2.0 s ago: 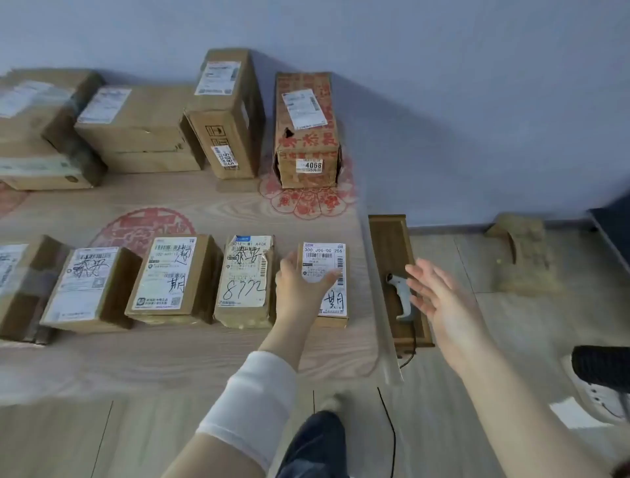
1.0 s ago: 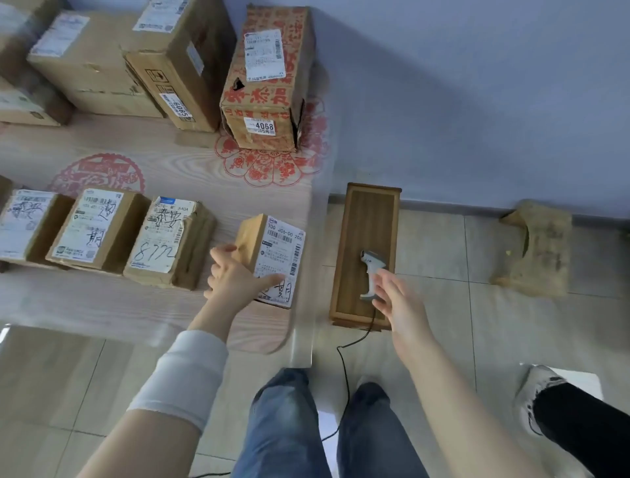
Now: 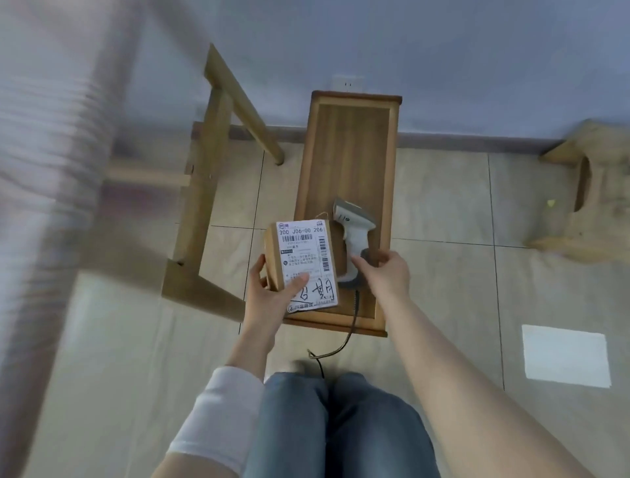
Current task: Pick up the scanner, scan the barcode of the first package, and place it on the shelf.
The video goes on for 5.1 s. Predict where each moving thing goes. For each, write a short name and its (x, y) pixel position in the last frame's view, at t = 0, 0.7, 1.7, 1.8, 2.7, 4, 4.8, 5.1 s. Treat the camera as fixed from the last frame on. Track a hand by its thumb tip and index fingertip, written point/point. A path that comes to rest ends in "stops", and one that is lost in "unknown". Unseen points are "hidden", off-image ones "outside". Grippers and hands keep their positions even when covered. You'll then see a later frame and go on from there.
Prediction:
gray and white barcode scanner: (353, 239) (398, 288) hidden hidden hidden hidden hidden hidden
small cardboard box with 300 J06 label: (302, 265) (313, 319) hidden hidden hidden hidden hidden hidden
left hand: (309, 276)/(267, 256) (321, 337)/(264, 303) unknown
right hand: (352, 250)/(373, 248) (384, 301)/(402, 308) unknown

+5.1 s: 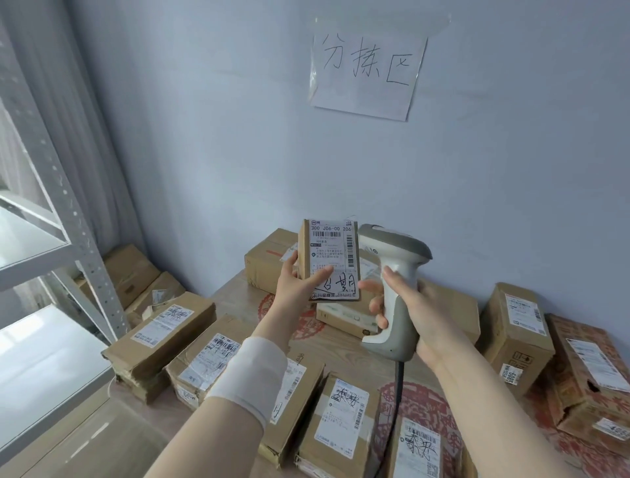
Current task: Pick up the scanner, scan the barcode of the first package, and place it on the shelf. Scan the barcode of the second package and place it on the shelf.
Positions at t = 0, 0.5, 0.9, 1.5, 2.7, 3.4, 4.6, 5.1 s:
gray and white barcode scanner: (397, 288) (235, 239) outside outside (40, 212) (26, 198) (13, 213) (102, 283)
small cardboard box with 300 J06 label: (330, 259) (159, 229) outside outside (16, 236) (6, 229) outside outside
left hand: (335, 267)/(300, 250) (149, 230)/(133, 228) outside outside outside (3, 231)/outside outside (83, 289)/(90, 289)
right hand: (377, 266)/(367, 271) (203, 235)/(216, 228) outside outside (18, 207)/(34, 210) (8, 195)/(19, 195) outside (87, 275)/(81, 281)

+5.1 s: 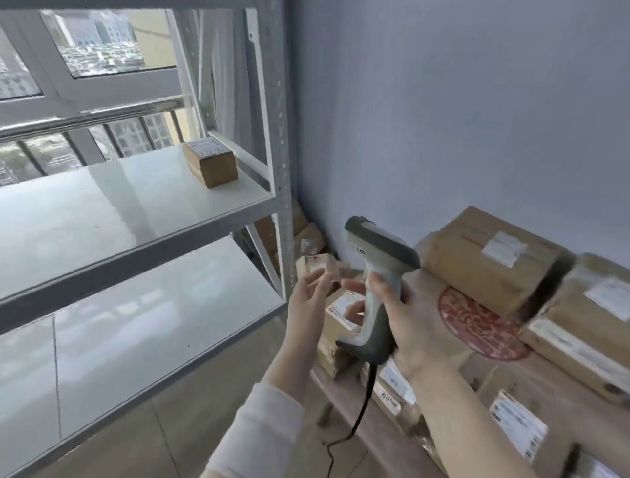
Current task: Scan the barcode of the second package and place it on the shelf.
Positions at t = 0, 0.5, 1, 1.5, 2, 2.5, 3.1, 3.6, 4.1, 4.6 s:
gray and white barcode scanner: (379, 288) outside hidden hidden outside hidden hidden hidden hidden hidden
left hand: (328, 273)/(328, 270) outside unknown
right hand: (363, 274)/(352, 278) outside unknown

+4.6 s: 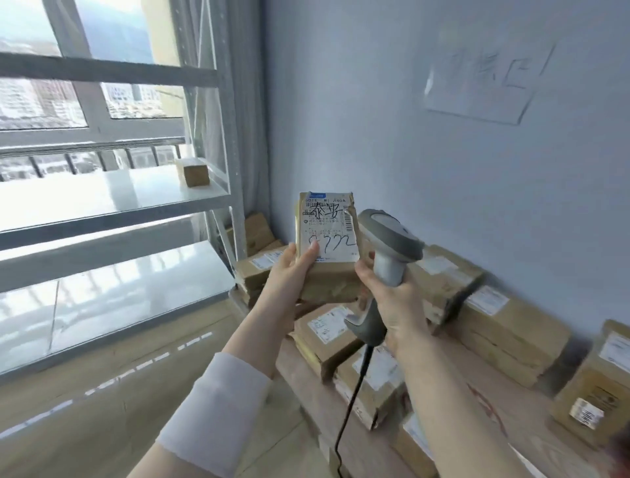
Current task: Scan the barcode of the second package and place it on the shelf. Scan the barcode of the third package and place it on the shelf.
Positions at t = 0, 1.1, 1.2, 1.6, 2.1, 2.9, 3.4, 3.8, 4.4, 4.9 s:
gray and white barcode scanner: (387, 273) (185, 155) (182, 154) (174, 168) (176, 184) (191, 172) (193, 173) (196, 170) (262, 211) (386, 342)
small taped box marked 8772: (328, 243) (156, 154) (154, 153) (153, 169) (153, 187) (154, 178) stops
left hand: (321, 242)/(319, 244) (149, 147)/(141, 151) (147, 149)/(139, 152) (145, 164)/(143, 170) (146, 182)/(138, 188) (161, 183)/(155, 168) (160, 180)/(156, 167) (166, 161)/(153, 146) (264, 203)/(268, 203) (399, 319)/(408, 319)
right hand: (354, 258)/(368, 254) (167, 148)/(173, 152) (165, 148)/(171, 151) (160, 160)/(166, 167) (162, 180)/(168, 185) (180, 165)/(183, 171) (183, 166)/(186, 172) (188, 165)/(188, 168) (260, 206)/(254, 210) (386, 327)/(376, 332)

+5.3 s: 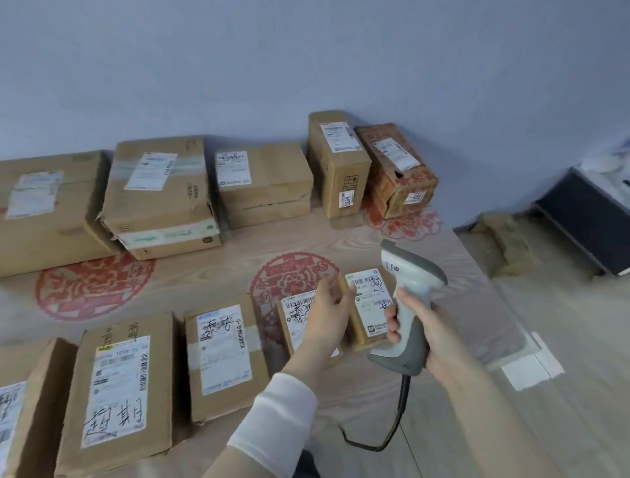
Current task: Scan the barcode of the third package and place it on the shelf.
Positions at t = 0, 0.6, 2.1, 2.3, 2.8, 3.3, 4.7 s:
gray and white barcode scanner: (409, 306) (425, 297) (528, 340) (543, 346) (559, 312) outside hidden
small brown box with two handwritten characters on its label: (368, 306) (374, 303) (355, 292) (360, 296) (366, 296) hidden hidden
left hand: (353, 283)/(336, 270) (365, 299)/(340, 303) (352, 317)/(272, 293) (357, 321)/(271, 296) (359, 328)/(272, 300) unknown
right hand: (391, 289)/(386, 303) (405, 294)/(410, 297) (486, 338)/(497, 380) (498, 343)/(518, 394) (525, 316)/(498, 308) unknown

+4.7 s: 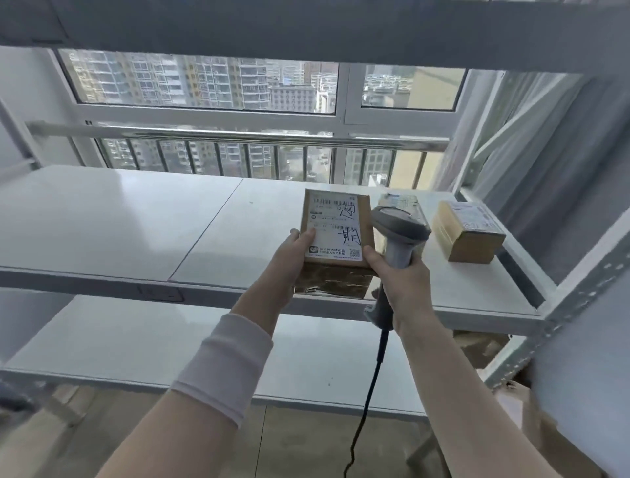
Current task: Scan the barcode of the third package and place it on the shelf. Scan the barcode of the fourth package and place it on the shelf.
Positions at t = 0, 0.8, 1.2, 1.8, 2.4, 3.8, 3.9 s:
gray and white barcode scanner: (396, 261) (389, 261) (408, 230) (410, 217) (417, 225) hidden hidden
small brown box with two handwritten characters on its label: (336, 241) (333, 250) (335, 248) (335, 217) (336, 209) hidden hidden
left hand: (313, 230)/(321, 238) (315, 223)/(287, 220) (346, 275)/(347, 232) (345, 236)/(345, 202) (358, 214)/(345, 176) unknown
right hand: (363, 244)/(379, 249) (370, 238)/(376, 251) (395, 207)/(392, 214) (399, 198)/(396, 203) (408, 204)/(402, 207) unknown

